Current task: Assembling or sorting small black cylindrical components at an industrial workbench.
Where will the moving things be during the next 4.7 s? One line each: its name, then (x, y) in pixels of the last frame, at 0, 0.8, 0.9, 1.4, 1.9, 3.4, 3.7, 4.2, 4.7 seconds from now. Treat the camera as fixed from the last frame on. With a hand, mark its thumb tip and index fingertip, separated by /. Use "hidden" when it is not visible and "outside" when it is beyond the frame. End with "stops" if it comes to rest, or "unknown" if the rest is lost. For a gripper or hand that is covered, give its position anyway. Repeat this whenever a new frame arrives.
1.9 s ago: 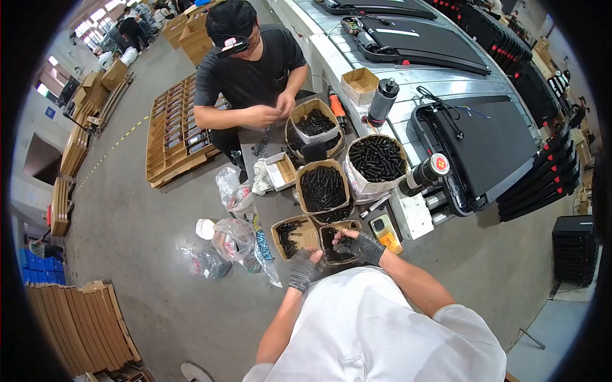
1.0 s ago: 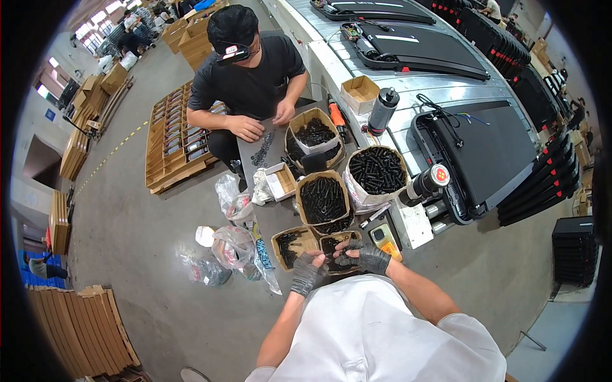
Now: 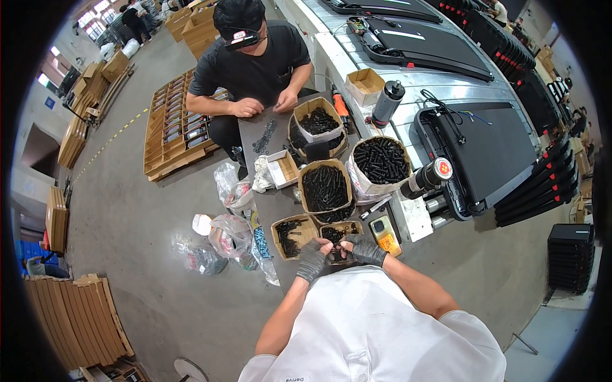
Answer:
bunch of black bolts: (334, 249) (325, 248) (325, 247) (320, 250) (315, 258) (331, 238) (330, 233) (328, 181) (330, 177)
left hand: (329, 244)/(329, 244) (320, 240)/(324, 240) (320, 242)/(323, 242) (315, 246)/(317, 242) (310, 253)/(314, 248) (331, 240)/(331, 233) (331, 240)/(331, 230) (301, 245)/(303, 242) (291, 248)/(290, 244)
right hand: (343, 243)/(340, 249) (357, 233)/(343, 234) (355, 234)/(341, 235) (357, 245)/(343, 235) (344, 253)/(342, 247) (337, 238)/(334, 232) (335, 234)/(332, 229) (331, 183)/(327, 181) (331, 178)/(329, 175)

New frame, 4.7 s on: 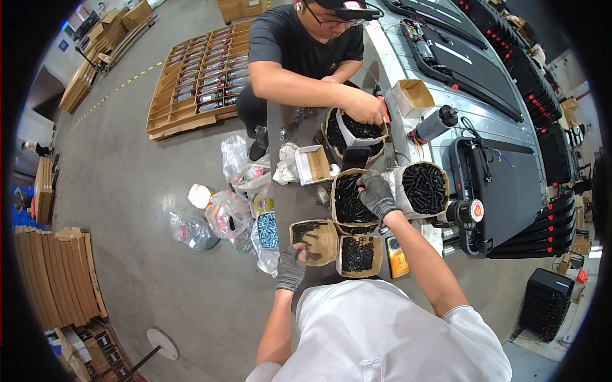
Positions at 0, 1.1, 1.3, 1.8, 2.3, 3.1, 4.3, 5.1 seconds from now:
bunch of black bolts: hidden hidden hidden (314, 239) (306, 249) (329, 264) (349, 258) (344, 255)
left hand: (304, 252)/(303, 246) (318, 238)/(318, 229) (319, 236)/(317, 230) (317, 242)/(315, 236) (311, 251)/(309, 245) (331, 262)/(331, 257) (346, 253)/(350, 252) (341, 253)/(343, 246)
right hand: (361, 188)/(360, 184) (370, 265)/(369, 260) (362, 264)/(362, 259) (348, 262)/(349, 243) (347, 262)/(343, 255) (364, 251)/(356, 249) (361, 252)/(355, 252) (365, 256)/(359, 255)

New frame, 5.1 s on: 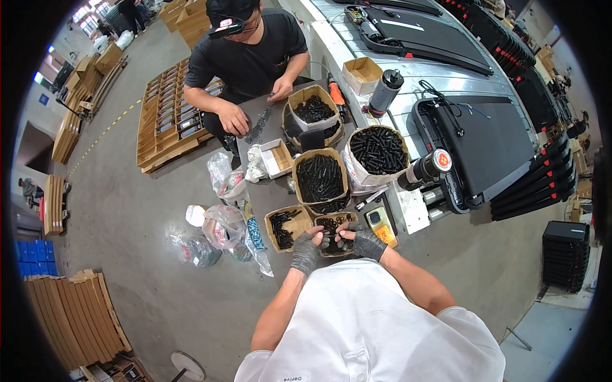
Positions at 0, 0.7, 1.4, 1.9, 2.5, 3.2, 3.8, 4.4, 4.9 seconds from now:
bunch of black bolts: (324, 236) (318, 236) (307, 243) (314, 242) (325, 232) (328, 231) stops
left hand: (321, 234)/(322, 227) (314, 233)/(317, 226) (302, 240)/(304, 234) (311, 239)/(314, 234) (319, 230)/(322, 225) (321, 229)/(326, 225) (328, 232)/(333, 228) stops
right hand: (343, 233)/(338, 233) (340, 229)/(338, 231) (334, 250)/(327, 245) (337, 237)/(335, 236) (335, 232)/(333, 229) (337, 232)/(332, 224) (339, 226)/(338, 224) stops

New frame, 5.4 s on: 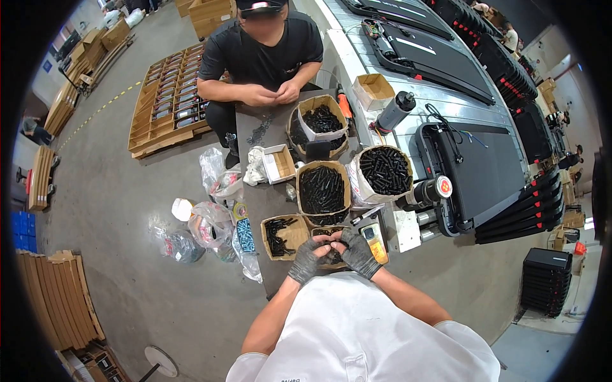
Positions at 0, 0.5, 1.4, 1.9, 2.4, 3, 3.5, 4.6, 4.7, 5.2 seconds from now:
bunch of black bolts: (329, 243) (324, 215) (320, 176) hidden hidden hidden hidden hidden hidden hidden
bunch of black bolts: hidden hidden hidden hidden hidden (291, 258) (309, 259) (318, 249) (321, 249) (322, 246)
left hand: (329, 247)/(332, 239) (313, 234)/(314, 225) (277, 249)/(276, 244) (295, 240)/(293, 223) (293, 239)/(291, 231) (290, 262)/(290, 254) (310, 258)/(311, 255) (317, 248)/(315, 242) stops
right hand: (335, 243)/(333, 238) (332, 217)/(331, 211) (324, 177)/(321, 174) (323, 221)/(322, 216) (343, 250)/(342, 245) (324, 252)/(320, 247) (337, 244)/(328, 239) (338, 243)/(332, 240) (340, 243)/(335, 241) (336, 242)/(330, 239)

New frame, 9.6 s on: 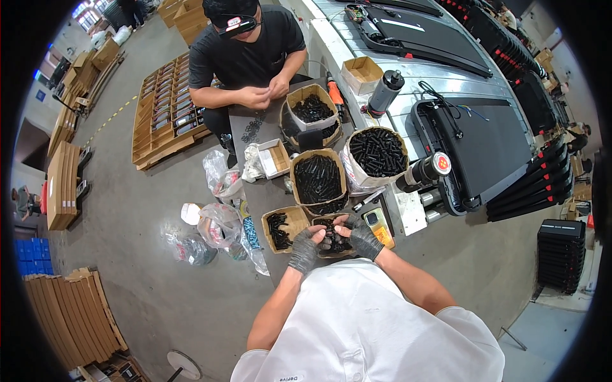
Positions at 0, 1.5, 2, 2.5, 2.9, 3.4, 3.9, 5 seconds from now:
bunch of black bolts: (327, 235) (330, 228) (329, 224) (327, 226) (325, 180) (316, 172) hidden hidden
left hand: (323, 231)/(326, 228) (335, 234)/(330, 220) (331, 230)/(327, 225) (329, 229)/(330, 221) (331, 185)/(328, 181) (319, 178)/(316, 170) (284, 241)/(283, 238) (297, 246)/(292, 237)
right hand: (337, 228)/(335, 224) (334, 229)/(334, 224) (337, 218)/(331, 222) (334, 221)/(321, 226) (340, 225)/(329, 226) (340, 231)/(331, 232) (342, 236)/(336, 235) (344, 234)/(338, 234)

